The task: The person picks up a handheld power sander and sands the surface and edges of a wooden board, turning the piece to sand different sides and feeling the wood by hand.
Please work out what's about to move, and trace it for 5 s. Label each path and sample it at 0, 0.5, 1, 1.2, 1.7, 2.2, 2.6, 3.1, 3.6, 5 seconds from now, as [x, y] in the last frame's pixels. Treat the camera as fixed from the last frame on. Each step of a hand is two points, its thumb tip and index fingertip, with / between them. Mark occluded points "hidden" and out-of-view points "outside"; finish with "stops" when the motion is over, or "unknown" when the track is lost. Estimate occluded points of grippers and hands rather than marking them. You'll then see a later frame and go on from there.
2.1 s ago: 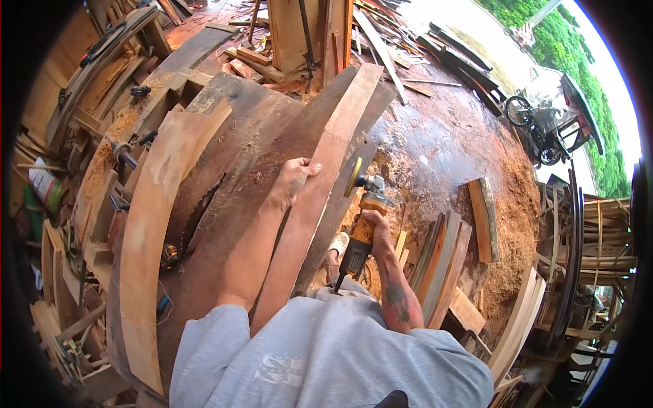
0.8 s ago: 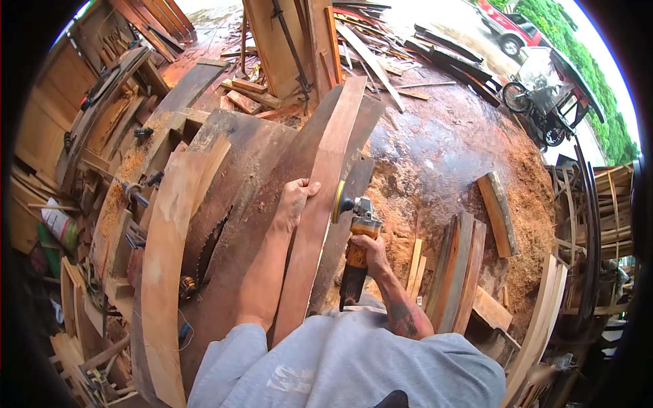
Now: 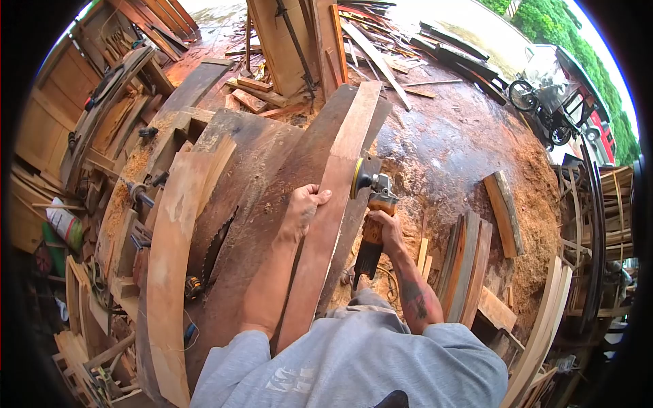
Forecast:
long narrow wooden board with a rounded end: [332, 202] [335, 204] [336, 206] [314, 197] [305, 229] [292, 266] [295, 263] [300, 305] [296, 321] [301, 316]
orange and black handheld disc sander: [375, 219] [381, 211] [386, 200] [390, 216] [406, 267] [385, 315] [378, 314] [359, 364] [342, 386] [342, 382]
left hand: [329, 192]/[329, 191] [333, 196]/[332, 196] [332, 199]/[332, 198] [313, 192]/[309, 186] [298, 316]/[279, 292] [280, 344]/[264, 331] [272, 350]/[262, 341] [289, 371]/[287, 352] stops
right hand: [373, 213]/[371, 209] [380, 200]/[377, 197] [385, 190]/[381, 190] [390, 203]/[386, 203] [407, 257]/[400, 256] [385, 308]/[381, 300] [377, 308]/[371, 302] [356, 363]/[354, 355] [336, 388]/[336, 378] [334, 386]/[335, 376]

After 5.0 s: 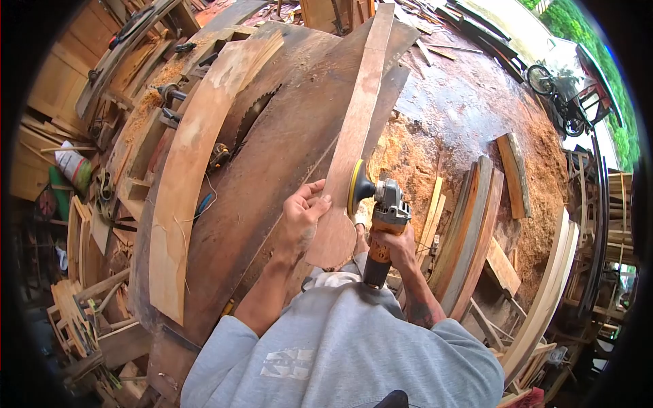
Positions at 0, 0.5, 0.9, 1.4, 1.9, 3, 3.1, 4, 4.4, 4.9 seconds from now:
long narrow wooden board with a rounded end: [358, 114] [361, 112] [363, 112] [364, 109] [365, 111] [361, 110] [361, 110] [317, 84] [318, 101] [346, 123]
orange and black handheld disc sander: [385, 233] [391, 232] [389, 234] [389, 234] [391, 220] [390, 214] [390, 212] [398, 226] [404, 227] [403, 232]
left hand: [329, 198]/[327, 184] [326, 195]/[326, 183] [330, 194]/[328, 182] [330, 193]/[328, 182] [332, 200]/[330, 187] [330, 206]/[327, 192] [330, 203]/[327, 189] [312, 134]/[320, 120] [300, 150]/[311, 131] [325, 191]/[325, 179]
right hand: [376, 236]/[375, 226] [380, 235]/[381, 224] [376, 238]/[379, 224] [374, 239]/[377, 225] [381, 224]/[383, 213] [382, 219]/[381, 209] [382, 216]/[382, 206] [403, 204]/[399, 199] [404, 220]/[399, 214] [403, 228]/[398, 220]

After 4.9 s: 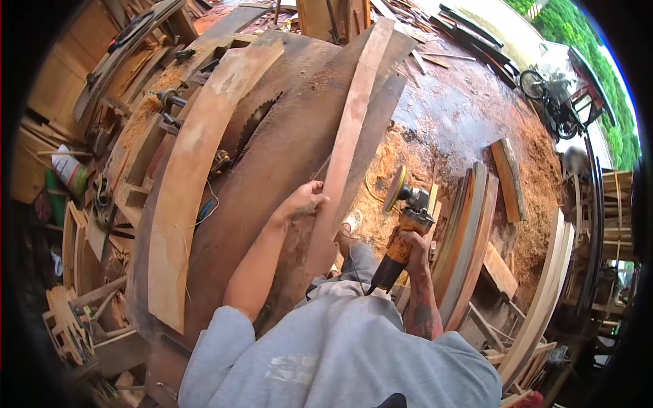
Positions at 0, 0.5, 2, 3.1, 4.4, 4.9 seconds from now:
long narrow wooden board with a rounded end: [349, 131] [364, 126] [332, 148] [339, 157] [336, 157] [334, 155]
orange and black handheld disc sander: [406, 236] [408, 222] [408, 240] [391, 254] [388, 189] [388, 178]
left hand: [329, 197]/[328, 186] [353, 144]/[345, 130] [324, 156]/[326, 146] [327, 157]/[322, 147] [327, 175]/[322, 163] [325, 173]/[321, 162]
right hand: [406, 232]/[400, 224] [406, 226]/[398, 215] [403, 246]/[398, 229] [378, 263]/[380, 249] [383, 190]/[378, 184] [384, 177]/[380, 174]

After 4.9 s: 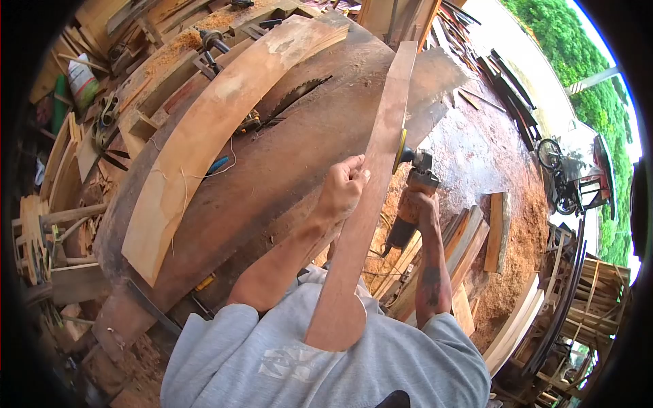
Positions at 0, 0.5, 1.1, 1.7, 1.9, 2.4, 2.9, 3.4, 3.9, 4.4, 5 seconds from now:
long narrow wooden board with a rounded end: [381, 158] [382, 160] [391, 143] [387, 149] [387, 149] [384, 152] [388, 138] [386, 149] [385, 155] [385, 166] [387, 175]
orange and black handheld disc sander: [414, 197] [415, 191] [438, 221] [424, 243] [424, 239] [420, 229] [425, 224] [435, 241] [421, 266] [421, 245] [423, 205]
left hand: [368, 172]/[363, 159] [371, 165]/[370, 155] [381, 120]/[376, 134] [377, 158]/[374, 149] [377, 165]/[371, 153] [375, 172]/[375, 161] [378, 127]/[375, 122] [381, 133]/[385, 135] [376, 155]/[377, 148] [373, 175]/[370, 165] [376, 182]/[376, 168]
right hand: [412, 195]/[407, 190] [414, 185]/[409, 182] [427, 229]/[422, 218] [415, 256]/[414, 235] [416, 251]/[413, 234] [416, 236]/[410, 222] [419, 233]/[415, 222] [424, 255]/[421, 237] [407, 277]/[410, 259] [414, 251]/[414, 236] [419, 208]/[415, 200]

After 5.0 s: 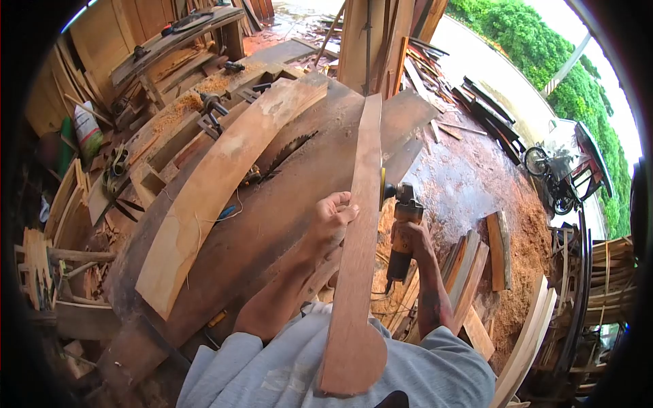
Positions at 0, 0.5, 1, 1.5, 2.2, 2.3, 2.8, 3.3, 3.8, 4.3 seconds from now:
long narrow wooden board with a rounded end: [365, 199] [365, 169] [334, 191] [326, 204] [351, 191] [351, 191] [355, 184] [346, 195] [346, 196] [350, 192]
orange and black handheld disc sander: [405, 224] [403, 236] [406, 274] [387, 271] [360, 254] [366, 244] [372, 221] [350, 247] [330, 270] [350, 246]
left hand: [356, 204]/[356, 196] [357, 156]/[360, 162] [314, 226]/[317, 211] [286, 233]/[293, 218] [340, 195]/[346, 183] stops
right hand: [401, 227]/[398, 223] [397, 249]/[393, 244] [405, 275]/[401, 266] [386, 267]/[381, 262] [361, 244]/[357, 246] [365, 236]/[361, 237] [371, 213]/[368, 215] [348, 238]/[344, 240] [329, 261]/[325, 262] [349, 237]/[346, 237]

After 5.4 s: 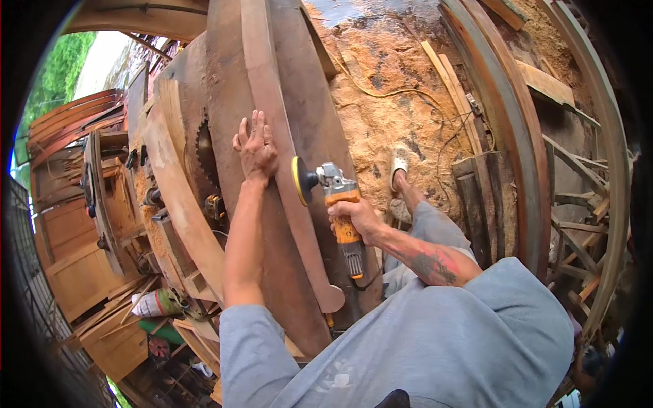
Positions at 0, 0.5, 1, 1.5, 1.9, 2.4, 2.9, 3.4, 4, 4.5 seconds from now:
long narrow wooden board with a rounded end: [278, 133] [275, 128] [271, 118] [273, 119] [282, 140] [280, 151] [262, 137] [265, 180] [192, 250] [188, 223]
orange and black handheld disc sander: [344, 211] [342, 205] [325, 137] [332, 163] [347, 232] [398, 240] [445, 206] [436, 219] [459, 235] [457, 202]
left hand: [268, 129]/[262, 112] [268, 129]/[261, 113] [268, 130]/[262, 113] [268, 129]/[262, 113] [269, 129]/[262, 113] [289, 141]/[261, 121] [317, 238]/[280, 228] [275, 213]/[253, 186] [161, 251]/[159, 257] [165, 228]/[172, 231]
right hand: [333, 209]/[331, 209] [331, 204]/[330, 204] [311, 133]/[312, 135] [318, 156]/[319, 157] [337, 230]/[335, 228] [388, 239]/[385, 232] [441, 187]/[432, 185] [431, 205]/[422, 195] [458, 226]/[448, 213] [443, 220]/[435, 208]

